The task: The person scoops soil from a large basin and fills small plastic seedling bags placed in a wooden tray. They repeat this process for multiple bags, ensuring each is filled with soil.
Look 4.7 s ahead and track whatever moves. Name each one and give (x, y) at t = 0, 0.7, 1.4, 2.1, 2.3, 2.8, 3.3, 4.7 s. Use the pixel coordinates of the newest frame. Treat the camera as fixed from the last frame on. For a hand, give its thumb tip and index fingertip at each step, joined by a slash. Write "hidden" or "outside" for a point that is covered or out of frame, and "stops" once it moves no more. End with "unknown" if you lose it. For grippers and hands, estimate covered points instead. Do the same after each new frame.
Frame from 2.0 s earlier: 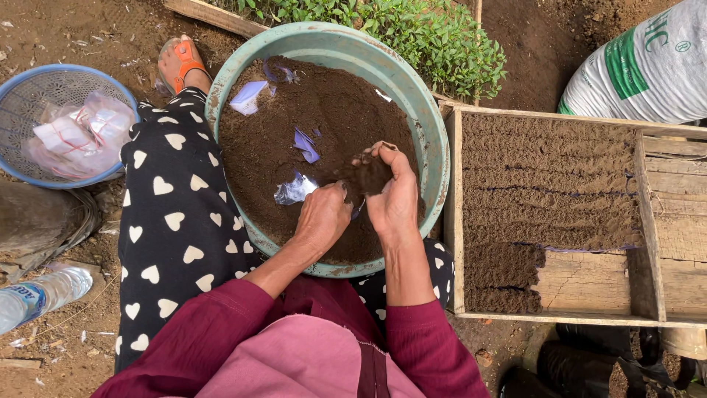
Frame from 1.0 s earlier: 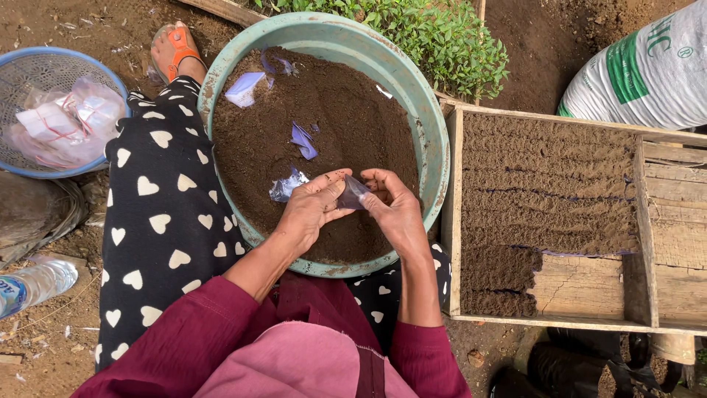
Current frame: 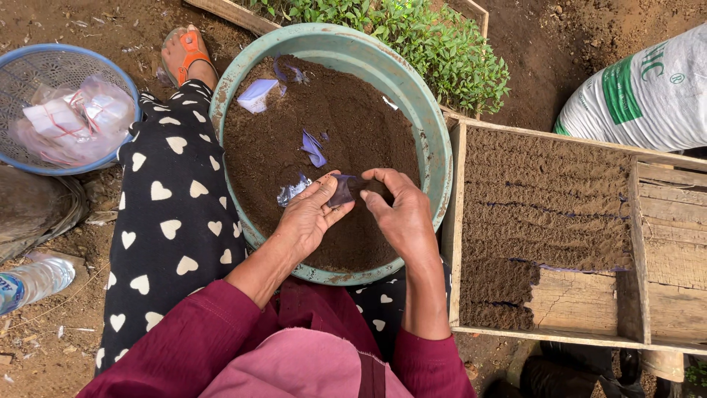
small clear plastic seedling bag: (342, 190) (343, 195) (353, 207) (539, 297) (532, 284) hidden hidden hidden
small clear plastic seedling bag: hidden hidden hidden hidden hidden hidden (336, 199) (357, 191)
stack of shiny purple plastic bags: (293, 191) (293, 191) (293, 191) (295, 194) (308, 194) (334, 198) (308, 192) (308, 192)
left hand: (334, 179)/(337, 173) (340, 188)/(338, 178) (345, 205)/(343, 195) (284, 191)/(282, 191) (292, 184)/(291, 180) (325, 193)/(326, 188) (329, 199)/(330, 180) (350, 190)/(356, 194)
right hand: (365, 193)/(364, 173) (365, 203)/(362, 190) (348, 200)/(355, 188) (542, 304)/(541, 294) (535, 303)/(532, 289) (457, 222)/(453, 209) (346, 207)/(348, 213) (410, 142)/(399, 142)

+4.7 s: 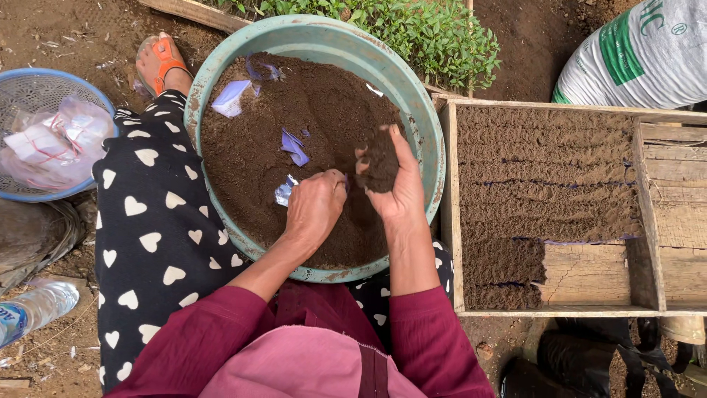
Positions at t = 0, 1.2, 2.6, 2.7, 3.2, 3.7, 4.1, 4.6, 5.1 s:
small clear plastic seedling bag: (344, 184) (339, 188) (342, 193) (346, 197) (549, 252) (538, 245) hidden hidden hidden
stack of shiny purple plastic bags: (285, 192) (285, 192) (285, 192) (285, 192) (315, 191) (308, 175) (282, 162) (299, 185) (298, 186)
left hand: (336, 184)/(343, 186) (317, 180)/(321, 162) (333, 194)/(337, 181) (332, 200)/(330, 191) (291, 197)/(292, 171) (284, 176)/(286, 167) (270, 158)/(262, 150) (299, 175)/(297, 172) (293, 178)/(292, 176)
right hand: (391, 127)/(380, 128) (353, 183)/(347, 180) (327, 193)/(339, 175) (336, 192)/(345, 179) (550, 254)/(555, 244) (537, 253)/(539, 247) (512, 214)/(516, 212) (311, 177)/(312, 170) (343, 172)/(332, 173)

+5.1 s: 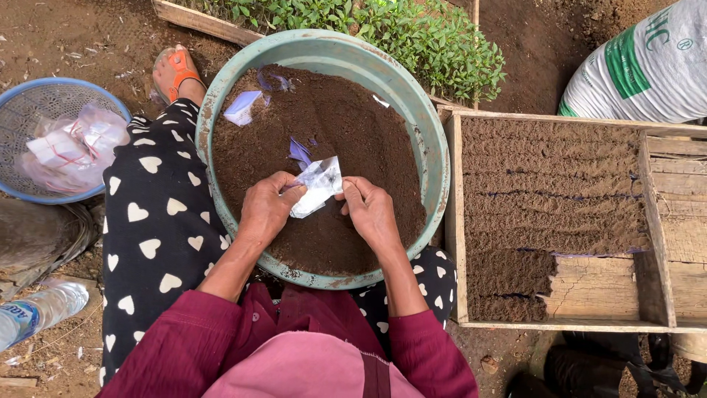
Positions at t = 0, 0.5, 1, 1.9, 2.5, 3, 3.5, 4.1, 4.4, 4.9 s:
small clear plastic seedling bag: (324, 177) (329, 185) (329, 189) (340, 192) (329, 189) (340, 193) (352, 195) (350, 201) (354, 204) (339, 197)
stack of shiny purple plastic bags: (306, 199) (296, 195) (276, 199) stops
left hand: (300, 190)/(300, 188) (293, 185)/(288, 166) (324, 190)/(331, 190) (333, 188)/(339, 189) (322, 194)/(324, 194) (329, 200)/(329, 177) (339, 191)/(341, 174) (344, 211)/(345, 190) (334, 190)/(342, 184) (329, 188)/(332, 175)
right hand: (350, 185)/(339, 186) (343, 190)/(343, 195) (335, 200)/(335, 197) (383, 137)/(373, 137) (357, 135)/(351, 143) (354, 195)/(351, 186) (368, 192)/(366, 175) (364, 189)/(358, 187) (363, 193)/(359, 192) (341, 211)/(352, 184)

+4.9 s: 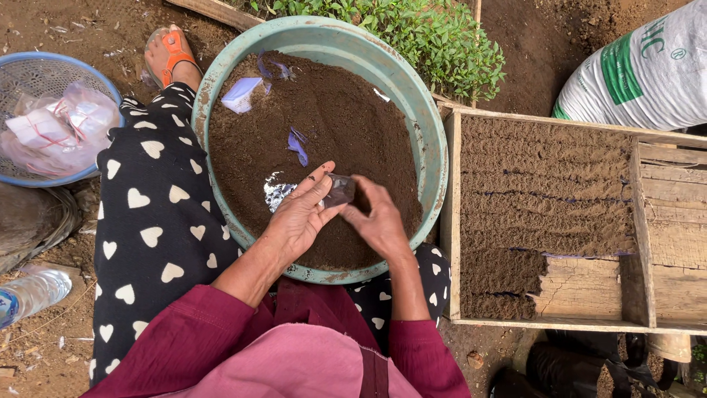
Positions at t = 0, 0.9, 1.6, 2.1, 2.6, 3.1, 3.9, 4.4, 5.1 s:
small clear plastic seedling bag: (339, 190) (337, 195) (382, 209) (561, 303) (531, 302) hidden hidden hidden hidden
stack of shiny purple plastic bags: (277, 192) (277, 192) (288, 198) (293, 200) (293, 179) (314, 191) (298, 197) (280, 189) (280, 189)
left hand: (329, 180)/(332, 167) (332, 182)/(338, 176) (306, 188)/(314, 179) (277, 182)/(267, 173) (275, 169)/(272, 165) (305, 171)/(308, 174) (297, 181)/(283, 166) (325, 191)/(328, 191) (320, 182)/(325, 180)
right hand: (341, 204)/(352, 177) (352, 188)/(347, 178) (381, 204)/(385, 194) (561, 308)/(566, 297) (533, 305)/(531, 309) (451, 226)/(448, 216) (333, 198)/(336, 205) (327, 206)/(337, 208) (406, 171)/(407, 173)

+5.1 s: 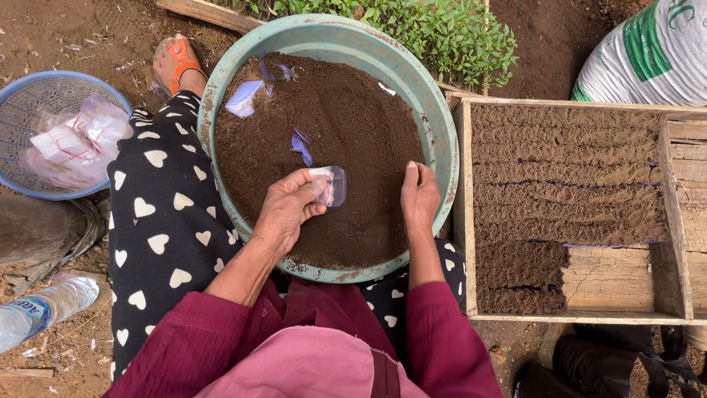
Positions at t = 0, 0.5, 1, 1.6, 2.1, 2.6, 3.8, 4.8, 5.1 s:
small clear plastic seedling bag: (328, 186) (343, 188) (341, 180) (339, 178) (347, 187) (337, 173) (396, 200) (560, 259) hidden
stack of shiny purple plastic bags: (288, 190) (288, 190) (288, 190) (288, 190) (288, 190) (288, 190) (288, 190) (293, 186) (300, 182)
left hand: (325, 180)/(329, 178) (338, 179)/(337, 182) (342, 189)/(337, 195) (332, 185)/(333, 178) (327, 173)/(336, 166) (325, 168)/(326, 155) (299, 189)/(301, 171) (289, 188)/(287, 180) (291, 163)/(288, 168)
right hand: (412, 165)/(414, 166) (389, 157)/(379, 163) (380, 109)/(375, 108) (354, 167)/(342, 158) (361, 177)/(357, 173) (347, 189)/(347, 175) (393, 195)/(395, 183) (559, 265)/(562, 264) (446, 200)/(440, 189)

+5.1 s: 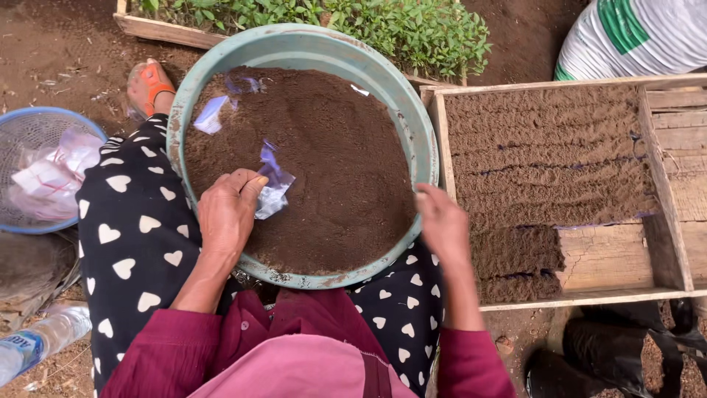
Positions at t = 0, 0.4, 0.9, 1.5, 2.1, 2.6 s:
small clear plastic seedling bag: hidden hidden (298, 186) (316, 193) (324, 181) (308, 185)
stack of shiny purple plastic bags: (272, 195) (274, 200) (263, 201) (249, 203) stops
left hand: (262, 176)/(260, 181) (271, 175)/(268, 183) (296, 189)/(291, 191) (309, 186)/(315, 185) (318, 183)/(322, 185) (304, 192)/(304, 190)
right hand: (421, 197)/(416, 187) (294, 179)/(286, 175) (300, 197)/(310, 203) (342, 185)/(357, 191) (352, 119)/(342, 121) (328, 127)/(321, 133)

